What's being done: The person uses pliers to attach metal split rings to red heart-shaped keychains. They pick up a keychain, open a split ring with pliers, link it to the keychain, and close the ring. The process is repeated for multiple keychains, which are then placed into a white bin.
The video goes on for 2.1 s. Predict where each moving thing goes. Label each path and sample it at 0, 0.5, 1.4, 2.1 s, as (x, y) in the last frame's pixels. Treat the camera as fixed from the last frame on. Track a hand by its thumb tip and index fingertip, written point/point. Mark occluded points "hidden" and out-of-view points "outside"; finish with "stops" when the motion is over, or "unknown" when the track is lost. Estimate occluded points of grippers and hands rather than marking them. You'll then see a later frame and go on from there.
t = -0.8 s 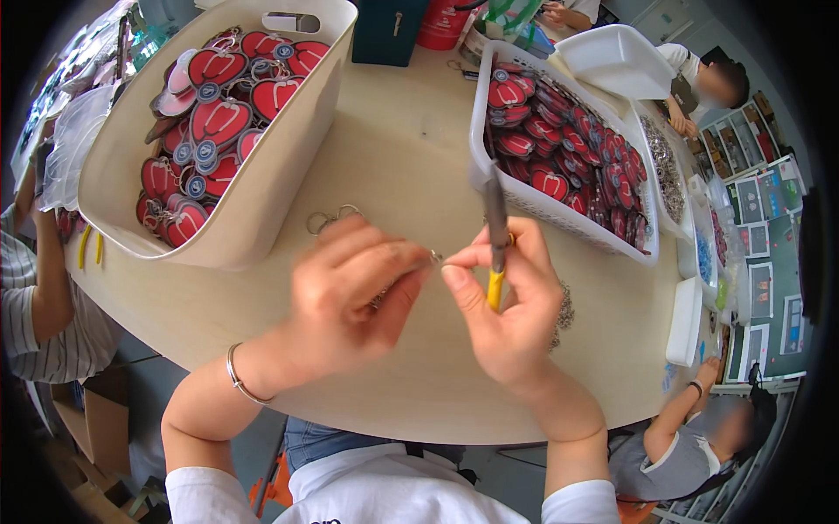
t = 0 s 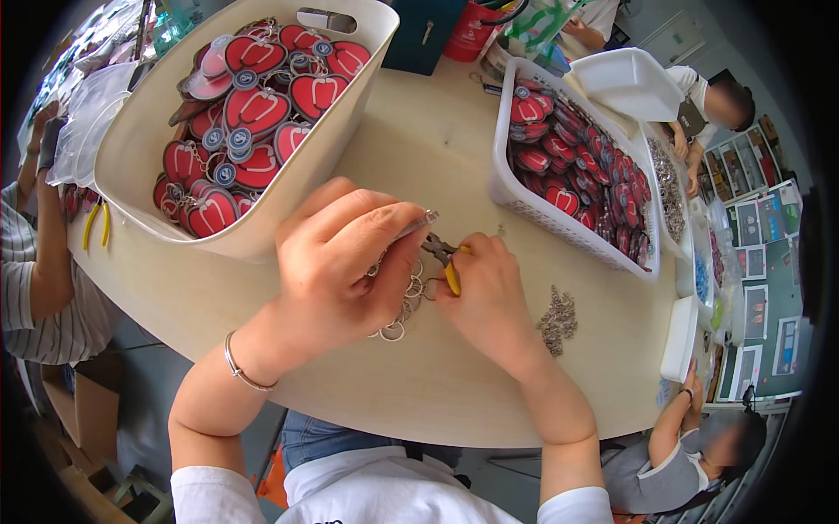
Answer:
yellow-handled pliers: (446, 259) (545, 243) (552, 249) (563, 251)
short metal chain: (427, 217) (465, 279) (486, 302) (490, 310)
metal split ring: (433, 288) (505, 288) (503, 295) (509, 300)
left hand: (403, 228)/(417, 218) (439, 287)/(456, 276) (454, 313)/(470, 300) (454, 313)/(471, 301)
right hand: (446, 281)/(455, 273) (518, 284)/(526, 274) (517, 295)/(523, 282) (522, 294)/(533, 285)

